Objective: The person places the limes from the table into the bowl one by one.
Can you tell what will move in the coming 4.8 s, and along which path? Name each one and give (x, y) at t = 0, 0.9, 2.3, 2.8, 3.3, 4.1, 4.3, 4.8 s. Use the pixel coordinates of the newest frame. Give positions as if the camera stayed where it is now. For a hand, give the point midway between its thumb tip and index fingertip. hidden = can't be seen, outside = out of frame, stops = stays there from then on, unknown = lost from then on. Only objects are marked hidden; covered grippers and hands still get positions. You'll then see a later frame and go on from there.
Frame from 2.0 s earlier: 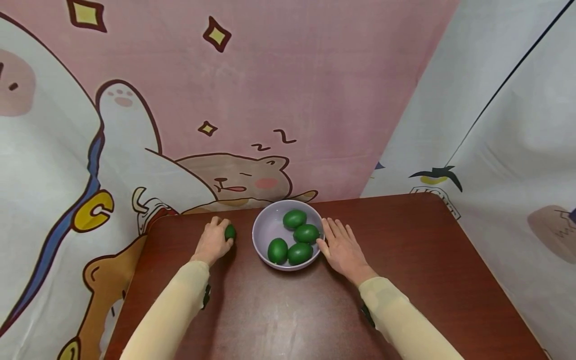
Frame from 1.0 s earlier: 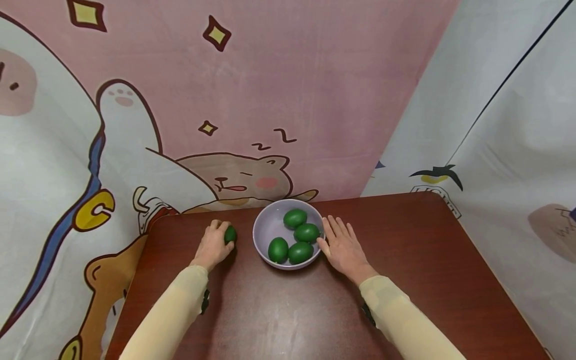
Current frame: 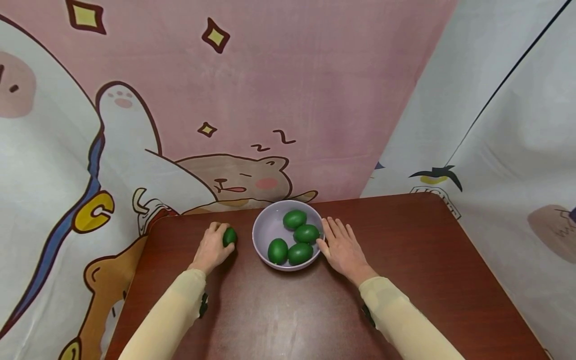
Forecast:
green lime: (229, 237) (230, 235) (238, 227) (242, 224) (245, 222) (251, 221) (253, 220) (257, 220)
left hand: (237, 235) (239, 232) (248, 224) (252, 221) (255, 219) (262, 218) (263, 218) (268, 218)

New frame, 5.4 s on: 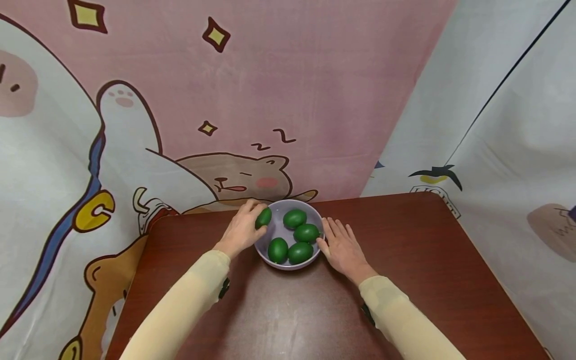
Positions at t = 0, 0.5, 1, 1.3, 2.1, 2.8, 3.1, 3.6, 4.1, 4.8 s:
green lime: (263, 219) (266, 219) (270, 221) (271, 223) (273, 227) stops
left hand: (273, 217) (277, 218) (281, 221) (282, 222) (284, 226) stops

